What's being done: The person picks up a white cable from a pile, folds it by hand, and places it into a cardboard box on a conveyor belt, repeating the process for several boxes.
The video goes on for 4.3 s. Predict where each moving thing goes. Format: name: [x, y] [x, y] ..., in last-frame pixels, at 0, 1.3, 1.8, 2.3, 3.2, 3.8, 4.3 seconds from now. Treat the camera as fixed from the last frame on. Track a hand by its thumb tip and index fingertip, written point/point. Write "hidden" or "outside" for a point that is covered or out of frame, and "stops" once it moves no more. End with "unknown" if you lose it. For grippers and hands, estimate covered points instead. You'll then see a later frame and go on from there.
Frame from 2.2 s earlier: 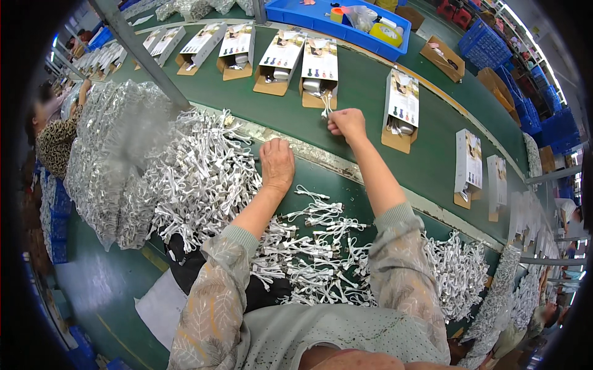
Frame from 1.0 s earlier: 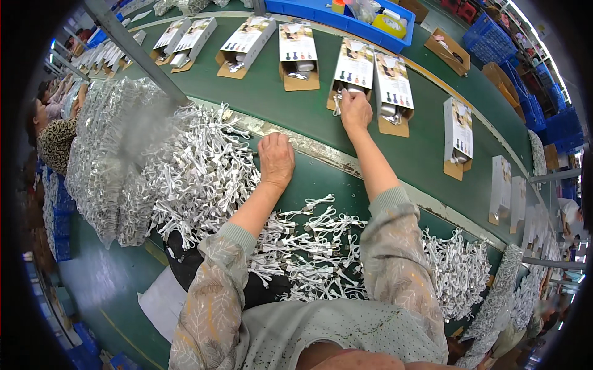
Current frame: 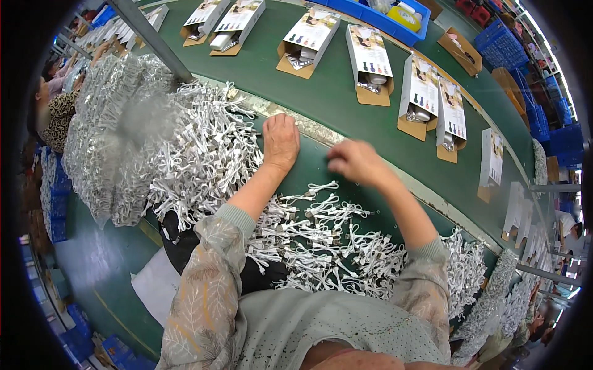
white cable: [322, 188] [324, 184] [351, 151] [374, 97] [417, 128] [417, 128] hidden
white cable: hidden hidden hidden hidden [372, 99] [395, 108] [395, 108]
white cable: hidden hidden [362, 194] [362, 194] [362, 194] [359, 191] [331, 91]
right hand: [335, 162]/[336, 153] [333, 197]/[336, 192] [358, 150]/[360, 156] [377, 101]/[380, 104] [372, 114]/[374, 115] [374, 194]/[378, 190] [332, 106]/[332, 114]

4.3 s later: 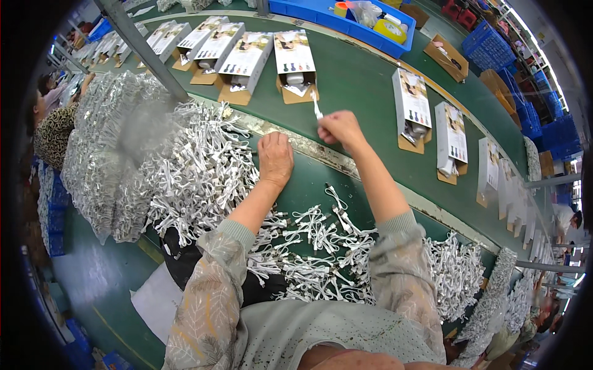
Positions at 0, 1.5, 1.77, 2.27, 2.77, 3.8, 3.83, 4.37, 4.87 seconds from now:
white cable: [317, 106] [381, 133] [381, 133] [381, 133] hidden hidden hidden hidden hidden
white cable: hidden hidden [317, 190] [331, 111] [419, 159] [419, 159] [419, 159] hidden hidden
white cable: hidden hidden hidden hidden [320, 221] [319, 182] [322, 181] [358, 128] [380, 136]
right hand: [320, 120]/[320, 128] [314, 185]/[312, 178] [329, 205]/[331, 198] [337, 108]/[329, 115] [330, 212]/[332, 211] [337, 181]/[333, 174] [339, 182]/[337, 176] [364, 132]/[362, 137] [340, 147]/[348, 144]

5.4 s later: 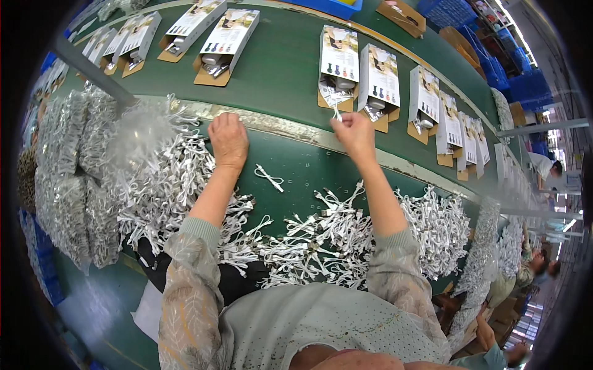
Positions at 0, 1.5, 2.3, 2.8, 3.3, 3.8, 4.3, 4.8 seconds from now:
white cable: hidden [312, 197] [317, 74] [341, 80] [341, 80] [341, 80] hidden hidden
white cable: hidden hidden [310, 84] [327, 95] [352, 88] [357, 97] [357, 97] hidden
white cable: hidden hidden [312, 167] [312, 167] [312, 167] [312, 167] [337, 81] [363, 97]
right hand: [331, 122]/[338, 122] [327, 206]/[331, 195] [317, 82]/[314, 88] [330, 96]/[334, 99] [353, 96]/[355, 100] [328, 131]/[322, 123] [335, 90]/[342, 92] [304, 171]/[304, 165]

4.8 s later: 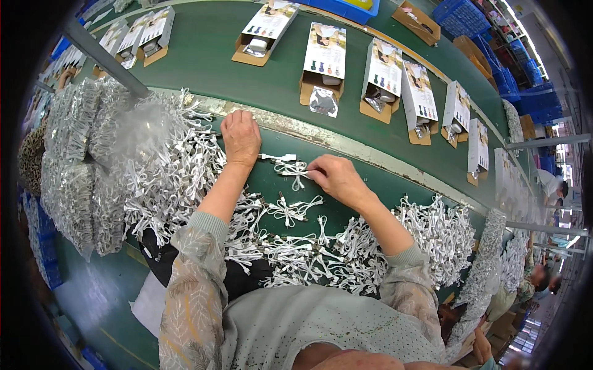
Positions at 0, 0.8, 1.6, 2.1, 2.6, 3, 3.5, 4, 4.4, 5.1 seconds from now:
white cable: [277, 158] [280, 154] [359, 75] [384, 93] hidden hidden hidden hidden hidden hidden
white cable: hidden [293, 164] [293, 164] [304, 136] [296, 64] [317, 72] [317, 72] [317, 72] hidden hidden
white cable: hidden [283, 137] [283, 137] [283, 137] [283, 137] [281, 118] [296, 78] [333, 85] hidden hidden
white cable: hidden hidden [311, 205] [311, 205] [311, 205] [311, 205] [311, 205] [305, 182] [299, 90] [342, 103]
right hand: [313, 174]/[314, 168] [314, 164]/[304, 155] [354, 75]/[359, 78] [313, 134]/[312, 129] [299, 71]/[299, 68] [296, 122]/[298, 118] [285, 106]/[289, 97] [303, 164]/[304, 161] [316, 101]/[315, 96] [303, 164]/[303, 164]

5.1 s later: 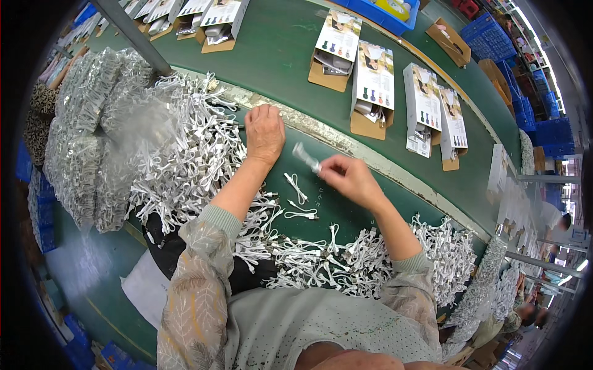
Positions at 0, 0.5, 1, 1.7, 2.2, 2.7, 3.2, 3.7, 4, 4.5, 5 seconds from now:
white cable: [307, 158] [355, 84] [395, 103] hidden hidden hidden hidden hidden hidden hidden hidden
white cable: [296, 188] [296, 188] [296, 188] [337, 71] [362, 86] [362, 86] [362, 86] hidden hidden hidden hidden
white cable: [301, 215] [301, 215] [301, 215] [301, 215] [299, 217] [335, 92] [447, 141] [447, 141] [447, 141] [447, 141] hidden
white cable: hidden hidden hidden hidden hidden hidden hidden [320, 187] [392, 118] [401, 106] [427, 130]
white cable: hidden hidden hidden hidden hidden hidden hidden hidden [383, 165] [383, 165] [398, 103]
right hand: [325, 169]/[325, 169] [347, 81]/[344, 93] [307, 203]/[312, 198] [341, 75]/[345, 77] [317, 215]/[320, 201] [342, 106]/[341, 111] [343, 168]/[352, 148] [336, 211]/[331, 200] [382, 135]/[381, 130] [390, 118]/[390, 109] [380, 110]/[383, 111]

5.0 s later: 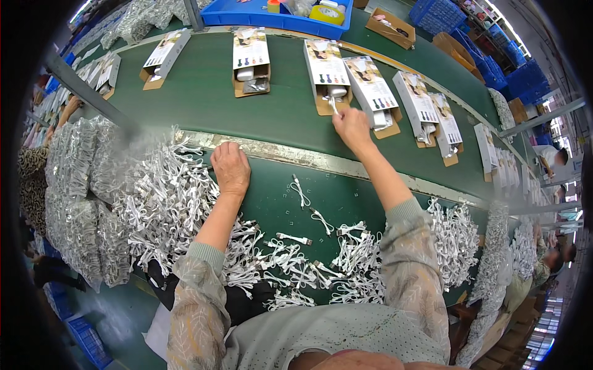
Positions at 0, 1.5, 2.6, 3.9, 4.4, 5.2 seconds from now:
white cable: [334, 105] [409, 121] hidden hidden hidden hidden
white cable: hidden hidden hidden [293, 136] [286, 90] [338, 99]
right hand: [335, 116]/[339, 117] [326, 127]/[318, 120] [244, 149]/[254, 146] [305, 144]/[304, 147] [296, 81]/[295, 85] [249, 80]/[249, 78]

